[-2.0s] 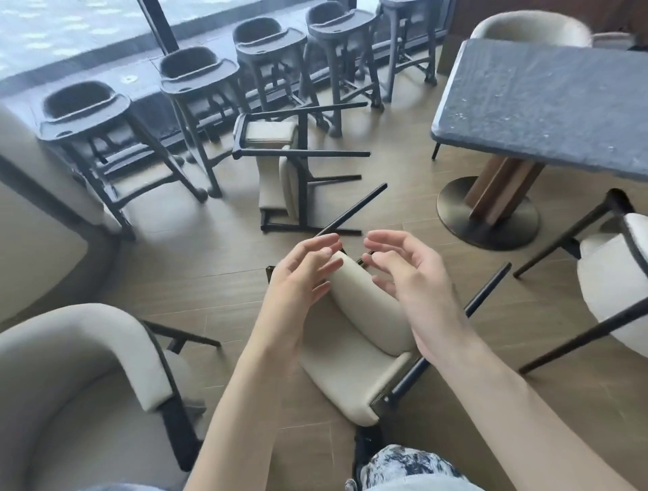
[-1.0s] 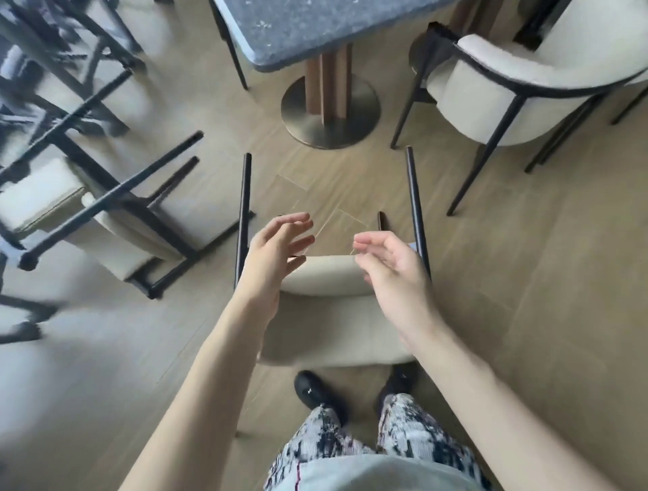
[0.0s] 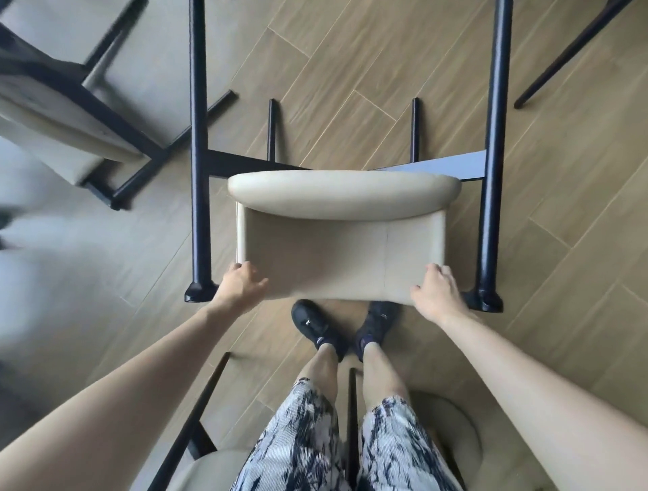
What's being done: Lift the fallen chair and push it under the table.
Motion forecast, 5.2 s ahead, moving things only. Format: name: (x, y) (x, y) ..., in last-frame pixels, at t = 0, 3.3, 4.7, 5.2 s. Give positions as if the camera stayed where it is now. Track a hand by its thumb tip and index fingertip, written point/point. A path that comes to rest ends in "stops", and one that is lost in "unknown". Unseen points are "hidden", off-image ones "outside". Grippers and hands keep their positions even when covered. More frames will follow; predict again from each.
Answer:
cream armchair with black frame: (342, 221) (362, 140) outside outside
left hand: (264, 279)/(253, 271) (164, 40)/outside outside outside
right hand: (418, 285)/(430, 272) outside outside (426, 5)/outside

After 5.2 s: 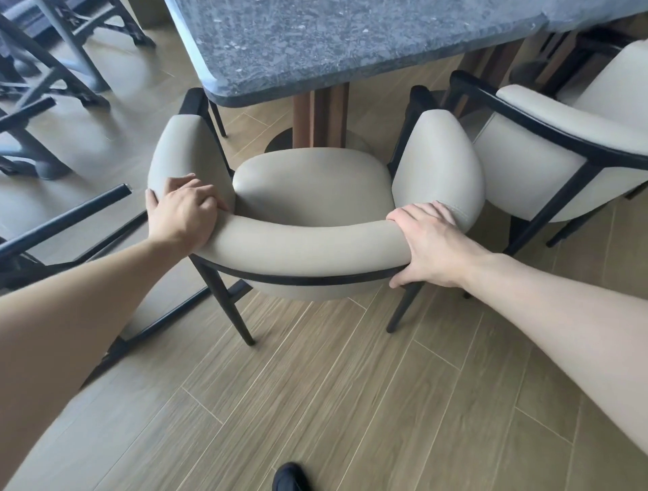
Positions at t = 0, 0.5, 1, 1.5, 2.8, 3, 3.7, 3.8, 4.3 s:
cream armchair with black frame: (314, 218) (311, 216) (327, 209) (349, 178) (410, 187) (408, 191) (404, 181) (402, 180) (398, 180)
left hand: (203, 199)/(225, 213) (288, 291)/(297, 225) (300, 287)/(308, 222) (312, 257)/(313, 203) (426, 273)/(409, 226) (427, 272)/(409, 223) (420, 270)/(428, 197) (419, 267)/(427, 195) (424, 264)/(426, 201)
right hand: (388, 288)/(388, 224) (375, 292)/(353, 208) (376, 285)/(371, 230) (396, 250)/(392, 199) (499, 257)/(471, 213) (498, 258)/(468, 213) (484, 255)/(442, 173) (483, 252)/(441, 172) (488, 248)/(447, 196)

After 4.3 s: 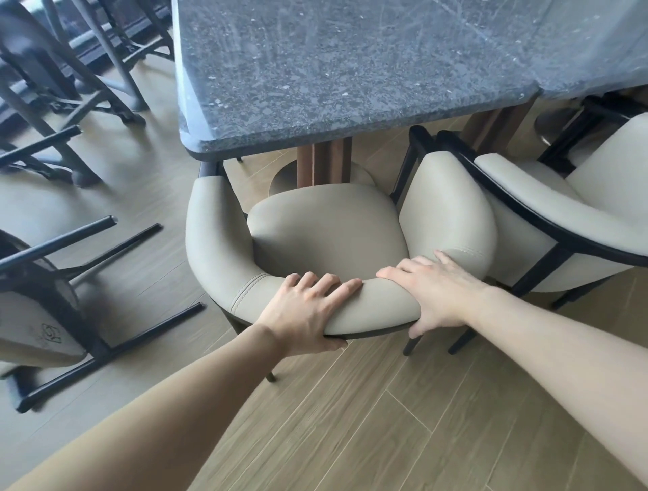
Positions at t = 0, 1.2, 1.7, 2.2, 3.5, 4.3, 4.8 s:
cream armchair with black frame: (332, 255) (234, 244) stops

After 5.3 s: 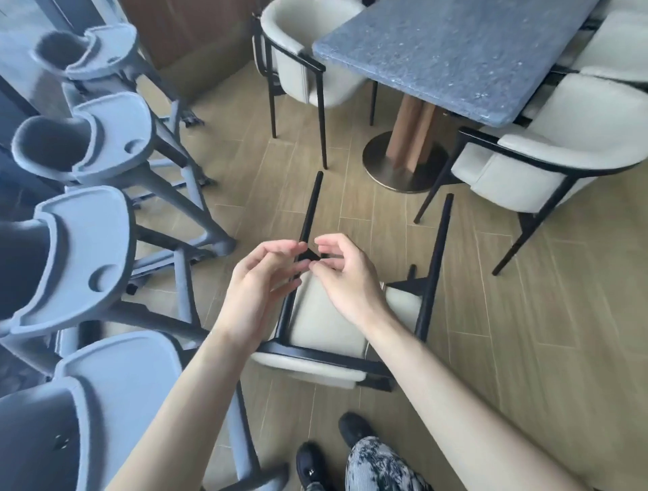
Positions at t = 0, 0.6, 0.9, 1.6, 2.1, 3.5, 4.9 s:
cream armchair with black frame: (339, 324) (339, 324) (339, 324) (340, 316) (342, 313) (345, 319) (369, 250)
left hand: (286, 250)/(299, 248) (335, 314)/(338, 317) (329, 317)/(331, 312) (334, 383)/(341, 354) (327, 374)/(340, 348) (345, 305)/(365, 276) (370, 150)/(378, 149)
right hand: (312, 263)/(313, 242) (360, 337)/(364, 316) (356, 347)/(365, 323) (362, 384)/(361, 355) (354, 383)/(365, 352) (415, 289)/(388, 280) (408, 139)/(396, 133)

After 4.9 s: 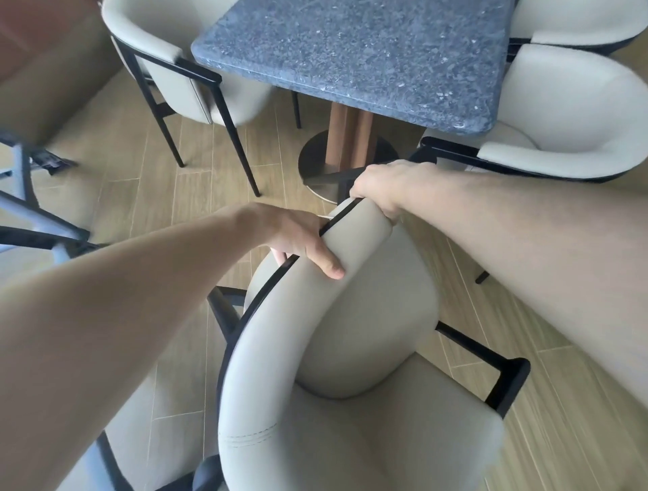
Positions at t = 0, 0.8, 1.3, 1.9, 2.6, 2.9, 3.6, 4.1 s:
cream armchair with black frame: (354, 349) (328, 262) (274, 237) (251, 222) (247, 228) (244, 231) (227, 224) (247, 226)
left hand: (342, 276)/(349, 249) (296, 182)/(281, 169) (224, 175)/(222, 114) (196, 159)/(193, 118) (178, 194)/(190, 180) (190, 246)/(201, 241) (170, 205)/(168, 206) (213, 181)/(217, 182)
right hand: (394, 218)/(369, 205) (339, 141)/(317, 127) (286, 179)/(289, 164) (305, 255)/(318, 250) (307, 249)/(315, 256) (290, 260)/(300, 265) (264, 279)/(287, 262) (328, 257)/(345, 234)

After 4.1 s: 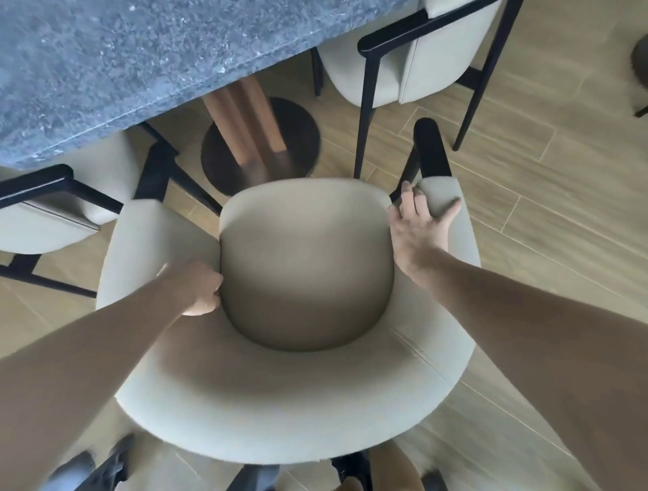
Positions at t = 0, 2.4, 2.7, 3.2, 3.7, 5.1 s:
cream armchair with black frame: (302, 299) (275, 236) (273, 233) (251, 225) (250, 225) (243, 213)
left hand: (209, 292)/(209, 287) (120, 204)/(70, 201) (160, 222)/(133, 195) (254, 326)/(237, 251) (250, 321)/(239, 253) (105, 285)/(151, 231)
right hand: (413, 246)/(401, 209) (319, 98)/(347, 65) (320, 147)/(324, 113) (297, 307)/(287, 230) (315, 292)/(310, 231) (185, 221)/(157, 178)

